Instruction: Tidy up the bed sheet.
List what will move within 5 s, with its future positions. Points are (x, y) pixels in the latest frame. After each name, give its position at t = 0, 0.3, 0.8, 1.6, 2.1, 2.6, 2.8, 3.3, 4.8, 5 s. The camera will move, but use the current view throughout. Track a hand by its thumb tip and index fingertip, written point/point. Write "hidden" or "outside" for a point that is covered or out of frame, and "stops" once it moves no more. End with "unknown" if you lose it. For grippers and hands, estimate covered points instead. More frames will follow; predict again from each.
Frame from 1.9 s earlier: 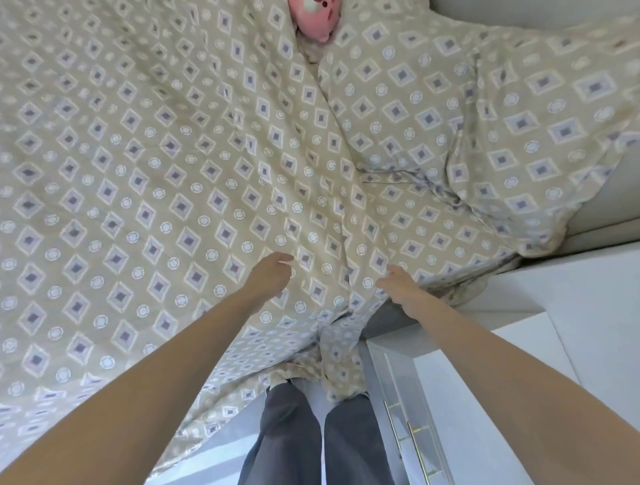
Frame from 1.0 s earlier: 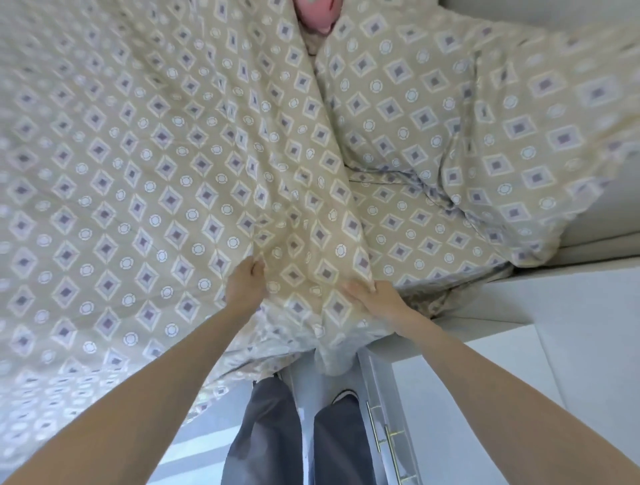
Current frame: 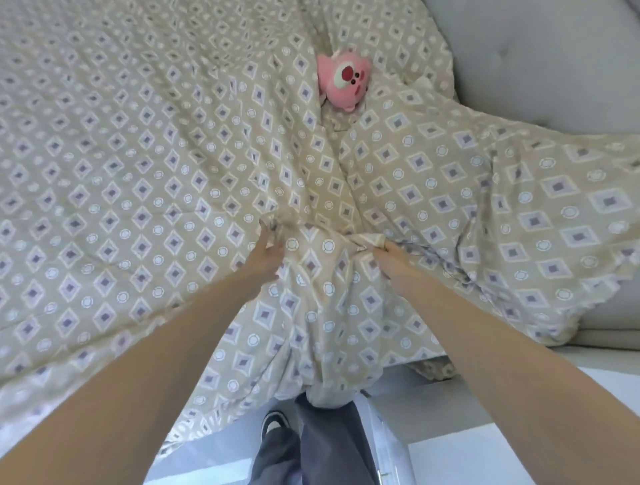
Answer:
beige diamond-patterned bed sheet: (180, 200) (199, 223) (201, 253) (212, 240) (200, 238) (109, 208) stops
left hand: (287, 244)/(268, 222) (280, 297)/(272, 262) (256, 304)/(241, 280) (247, 260)/(244, 256) (270, 277)/(262, 250) (132, 317)/(127, 295) outside outside outside outside
right hand: (375, 249)/(368, 244) (366, 287)/(372, 273) (354, 315)/(356, 316) (373, 334)/(393, 317) (377, 318)/(388, 304) (273, 291)/(266, 284) (158, 336)/(156, 323) outside outside outside

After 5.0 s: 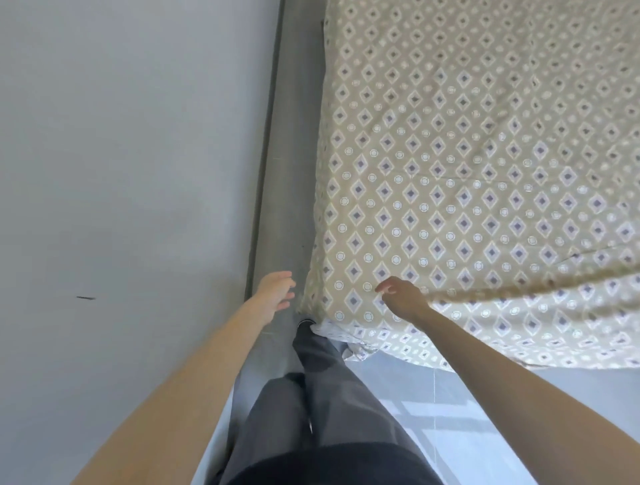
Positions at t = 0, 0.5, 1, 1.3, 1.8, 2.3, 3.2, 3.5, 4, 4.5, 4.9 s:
beige diamond-patterned bed sheet: (490, 175) (490, 175) (399, 234) (404, 217) (471, 188) (527, 153) (524, 99) (485, 92) (433, 133) (438, 165) (442, 211)
left hand: (289, 283)/(290, 273) (297, 282)/(296, 278) (314, 278)/(313, 293) (317, 303)/(310, 307) (343, 292)/(342, 304) (357, 268)/(353, 260) (323, 159)/(298, 163) (322, 135)/(304, 147) (304, 156)/(303, 161) (318, 230)/(291, 223) (325, 301)/(324, 308)
right hand: (391, 296)/(376, 290) (345, 278)/(342, 271) (344, 277)/(342, 273) (351, 297)/(346, 282) (375, 353)/(384, 313) (432, 317)/(423, 295) (437, 168)/(430, 162) (423, 149)/(415, 147) (392, 172)/(382, 169) (380, 220)/(379, 206) (384, 302)/(381, 290)

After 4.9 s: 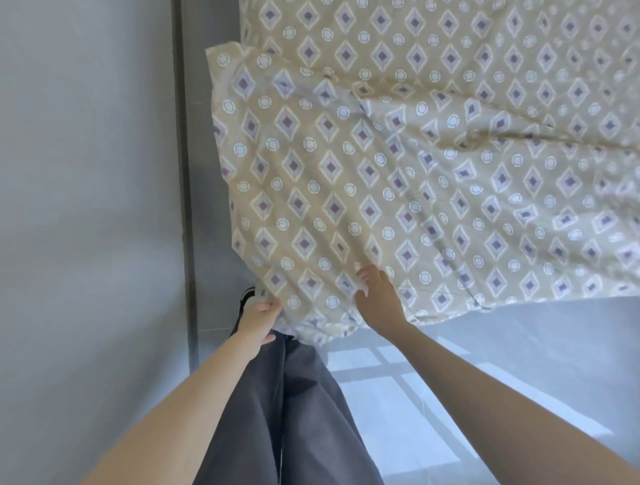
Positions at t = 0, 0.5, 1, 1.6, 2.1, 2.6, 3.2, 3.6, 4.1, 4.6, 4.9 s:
beige diamond-patterned bed sheet: (440, 150) (445, 163) (455, 157) (414, 195) (394, 206) (383, 209) (488, 50) stops
left hand: (283, 300)/(283, 308) (248, 323)/(251, 329) (241, 332)/(255, 316) (262, 333)/(247, 315) (266, 333)/(259, 334) (235, 337)/(217, 323) (289, 289)/(298, 267) (569, 244)/(568, 208) outside outside outside
right hand: (364, 290)/(358, 273) (369, 324)/(364, 301) (358, 335)/(357, 307) (324, 327)/(309, 313) (323, 331)/(310, 321) (334, 336)/(322, 312) (383, 328)/(376, 301) outside outside outside outside

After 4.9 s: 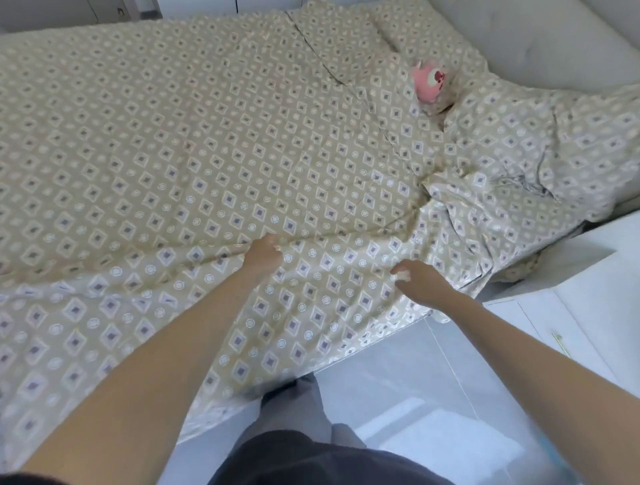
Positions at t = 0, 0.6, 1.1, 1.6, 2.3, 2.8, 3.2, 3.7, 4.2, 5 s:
beige diamond-patterned bed sheet: (230, 185) (272, 215) (287, 226) (299, 220) (320, 190) (368, 185) (375, 196) (382, 184) (380, 194) (419, 190)
left hand: (271, 255)/(278, 232) (279, 259)/(275, 234) (269, 258)/(271, 246) (269, 253)/(258, 243) (365, 234)/(362, 216) (407, 231)/(400, 211) (398, 227)/(393, 219) (407, 213)/(404, 205) (399, 210)/(390, 203) (473, 223)/(462, 210)
right hand: (398, 280)/(391, 271) (351, 245)/(338, 229) (354, 239)/(349, 233) (347, 229)/(344, 227) (431, 247)/(422, 243) (466, 221)/(455, 208) (447, 208)/(431, 197) (472, 192)/(456, 185) (450, 188)/(439, 180) (501, 228)/(503, 233)

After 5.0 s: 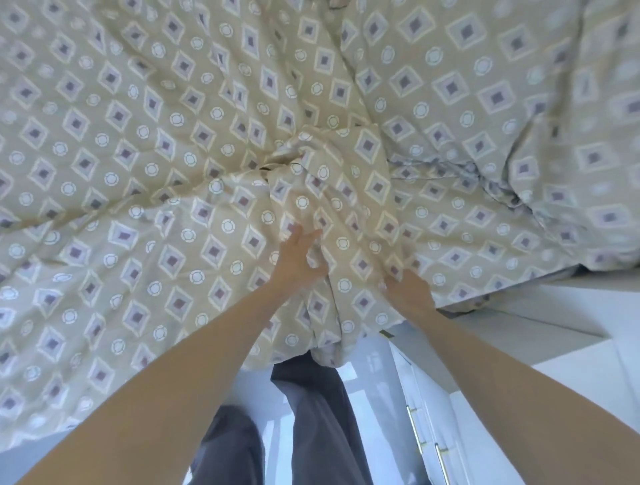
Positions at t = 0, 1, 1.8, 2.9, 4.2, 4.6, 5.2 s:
beige diamond-patterned bed sheet: (190, 195) (228, 223) (235, 233) (12, 78) stops
left hand: (324, 264)/(320, 230) (305, 324)/(307, 324) (297, 350)/(298, 349) (141, 365)/(152, 335) unknown
right hand: (387, 275)/(398, 280) (437, 299)/(431, 298) (442, 320)/(438, 311) (282, 315)/(286, 288) unknown

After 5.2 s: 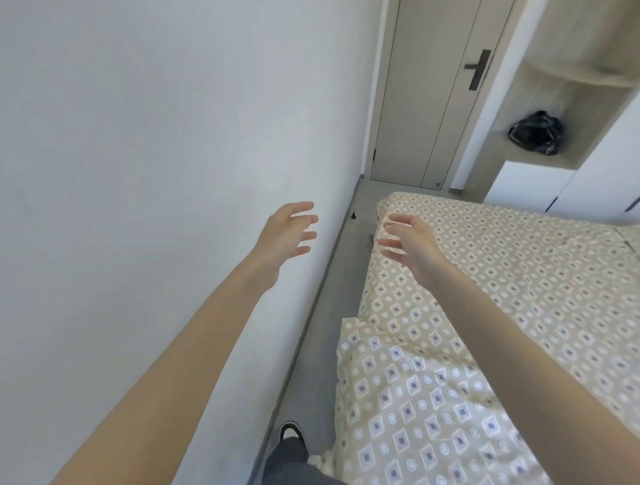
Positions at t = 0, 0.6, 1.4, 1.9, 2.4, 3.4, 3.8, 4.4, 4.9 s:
beige diamond-patterned bed sheet: (510, 340) (510, 340) (510, 340) (510, 340) (510, 340) (510, 340) (510, 340) (510, 340) (459, 216)
left hand: (308, 217)/(315, 204) (385, 127)/(389, 123) (445, 101)/(449, 102) (465, 106)/(469, 107) (484, 109)/(490, 111) (502, 141)/(503, 147) (490, 149)/(488, 157) (454, 180)/(454, 186) (447, 202)/(446, 205)
right hand: (388, 228)/(388, 219) (421, 159)/(423, 155) (468, 134)/(472, 134) (482, 136)/(486, 136) (486, 134)/(491, 136) (477, 148)/(477, 154) (452, 144)/(451, 150) (424, 174)/(425, 179) (417, 200)/(417, 199)

